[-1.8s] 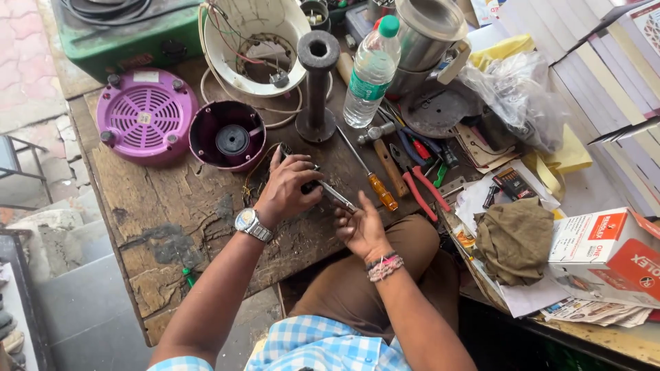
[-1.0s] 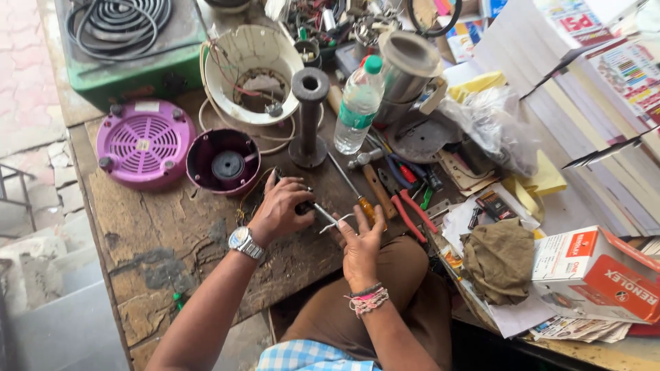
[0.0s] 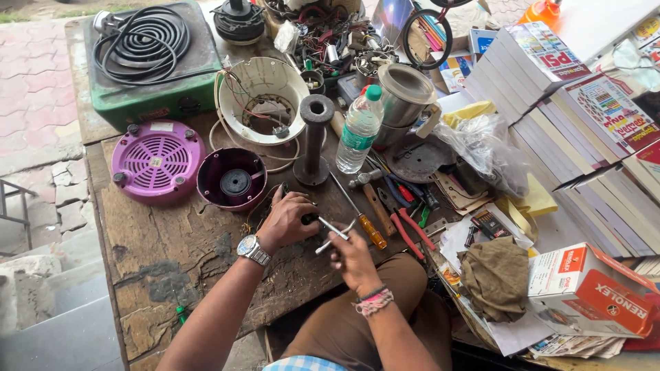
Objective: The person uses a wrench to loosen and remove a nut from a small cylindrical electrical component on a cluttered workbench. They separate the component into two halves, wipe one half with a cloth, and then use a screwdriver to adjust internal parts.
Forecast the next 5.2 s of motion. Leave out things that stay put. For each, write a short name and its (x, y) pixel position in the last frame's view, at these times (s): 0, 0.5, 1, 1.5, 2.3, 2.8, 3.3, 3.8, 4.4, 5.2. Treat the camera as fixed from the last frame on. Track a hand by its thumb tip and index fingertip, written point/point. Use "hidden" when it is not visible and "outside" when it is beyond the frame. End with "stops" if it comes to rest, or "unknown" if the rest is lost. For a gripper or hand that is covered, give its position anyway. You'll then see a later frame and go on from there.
left hand: (316, 226)/(316, 212) (320, 222)/(319, 208) (323, 224)/(324, 209) (323, 220)/(324, 207) (322, 219)/(322, 206) (319, 220)/(321, 206) (320, 219)/(320, 205) (320, 220)/(319, 206) (320, 219)/(319, 203) (328, 195)/(318, 190)
right hand: (332, 236)/(332, 229) (344, 240)/(384, 211) (344, 243)/(338, 219) (358, 235)/(370, 232) (350, 231)/(342, 234) (341, 238)/(334, 219) (359, 223)/(344, 229) (349, 225)/(336, 230) (343, 240)/(335, 231) (335, 237)/(330, 230)

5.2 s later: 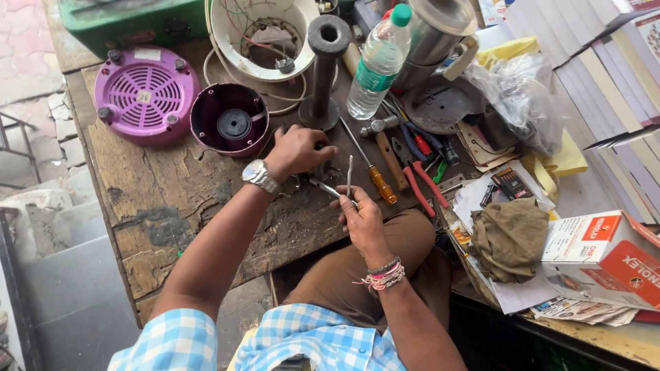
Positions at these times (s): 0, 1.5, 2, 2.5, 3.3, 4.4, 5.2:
metal T-handle socket wrench: (336, 193) (325, 191) (324, 190) (320, 192) (317, 179) (360, 197) (364, 173)
right hand: (341, 197)/(336, 189) (332, 193)/(326, 193) (326, 198)/(333, 195) (332, 201)/(328, 186) (311, 186)/(325, 184) (360, 203)/(376, 193) (369, 185)/(368, 169)

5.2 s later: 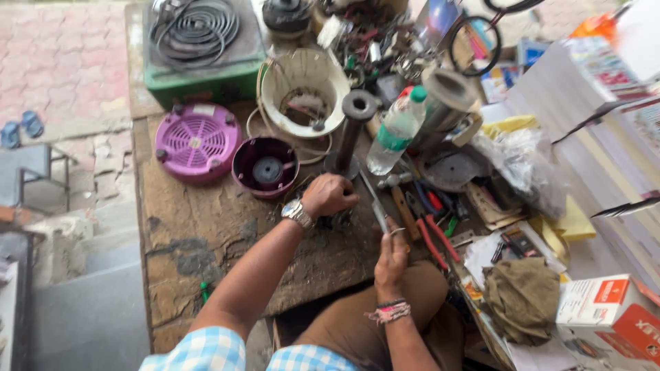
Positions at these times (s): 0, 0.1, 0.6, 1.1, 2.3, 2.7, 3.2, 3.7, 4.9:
metal T-handle socket wrench: (383, 222) (386, 219) (368, 249) (350, 242) (348, 242) (350, 237) (344, 242) (337, 246) (344, 238)
small cylindrical electric motor: (336, 215) (335, 217) (338, 218) (339, 217) (337, 216) (338, 215) (334, 217) (329, 212) (328, 202)
left hand: (356, 199)/(348, 192) (357, 198)/(349, 193) (357, 203)/(348, 196) (357, 200)/(348, 195) (356, 196)/(350, 193) (356, 197)/(350, 194) (355, 200)/(341, 175) (338, 210)/(330, 177) (332, 186)/(322, 174)
right hand: (387, 234)/(386, 218) (389, 237)/(388, 222) (377, 263)/(375, 252) (356, 246)/(351, 240) (345, 250)/(372, 226) (353, 246)/(363, 229) (347, 249)/(345, 239) (339, 251)/(338, 242) (345, 248)/(365, 219)

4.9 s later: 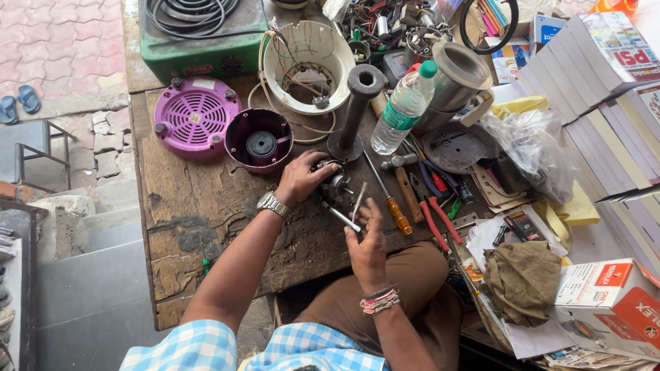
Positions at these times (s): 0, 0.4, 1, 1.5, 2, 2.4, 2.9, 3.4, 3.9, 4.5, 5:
metal T-handle socket wrench: (346, 218) (337, 221) (305, 243) (305, 255) (326, 225) (332, 231) (358, 215) (358, 220) (350, 203) stops
right hand: (348, 229)/(369, 200) (343, 234)/(344, 207) (299, 272)/(290, 252) (304, 280)/(295, 272) (338, 241)/(335, 233) (331, 242)/(336, 225) (340, 240)/(344, 241) (364, 229)/(372, 223) (356, 208)/(362, 204) (350, 210)/(354, 193) (358, 205)/(366, 195)

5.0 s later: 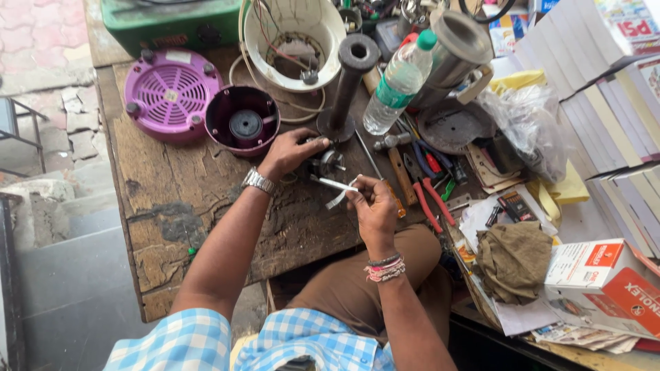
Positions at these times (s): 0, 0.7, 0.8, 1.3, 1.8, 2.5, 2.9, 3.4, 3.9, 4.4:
right hand: (347, 189)/(356, 178) (346, 186)/(348, 186) (345, 188)/(347, 182) (343, 189)/(351, 180) (342, 188)/(348, 184) (347, 192)/(351, 189) (342, 195)/(351, 186) (347, 192)/(348, 193) (342, 196)/(346, 192) (343, 195)/(349, 187)

